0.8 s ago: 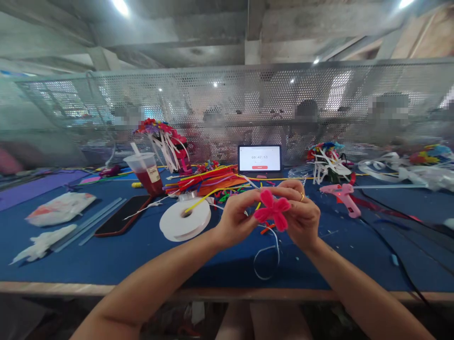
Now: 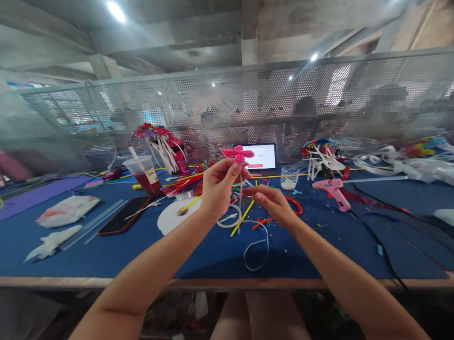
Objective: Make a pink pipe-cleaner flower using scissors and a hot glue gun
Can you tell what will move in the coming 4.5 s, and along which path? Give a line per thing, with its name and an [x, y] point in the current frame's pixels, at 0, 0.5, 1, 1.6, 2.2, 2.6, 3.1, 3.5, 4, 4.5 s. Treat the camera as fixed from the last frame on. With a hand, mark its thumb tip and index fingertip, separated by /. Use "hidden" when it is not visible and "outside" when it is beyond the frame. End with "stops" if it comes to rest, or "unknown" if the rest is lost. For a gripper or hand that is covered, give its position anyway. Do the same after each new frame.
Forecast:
pink pipe-cleaner flower with white stem: [238, 154] [232, 168] [198, 149] [222, 193] [222, 193] [223, 193] [226, 196] stops
pink hot glue gun: [333, 190] [333, 190] [333, 190] [333, 190] [330, 188] [332, 188] [278, 189] [266, 202] stops
left hand: [242, 163]/[244, 166] [234, 168]/[239, 167] [210, 159]/[211, 160] [219, 193]/[222, 197] [222, 194]/[224, 195] [225, 194]/[225, 193] [226, 195]/[226, 196] [227, 195]/[228, 198] stops
right hand: [252, 197]/[242, 193] [236, 219]/[234, 228] [252, 194]/[246, 200] [296, 181]/[294, 178] [312, 190]/[328, 199] [323, 196]/[342, 198] [268, 199]/[269, 197] [260, 212]/[262, 213] stops

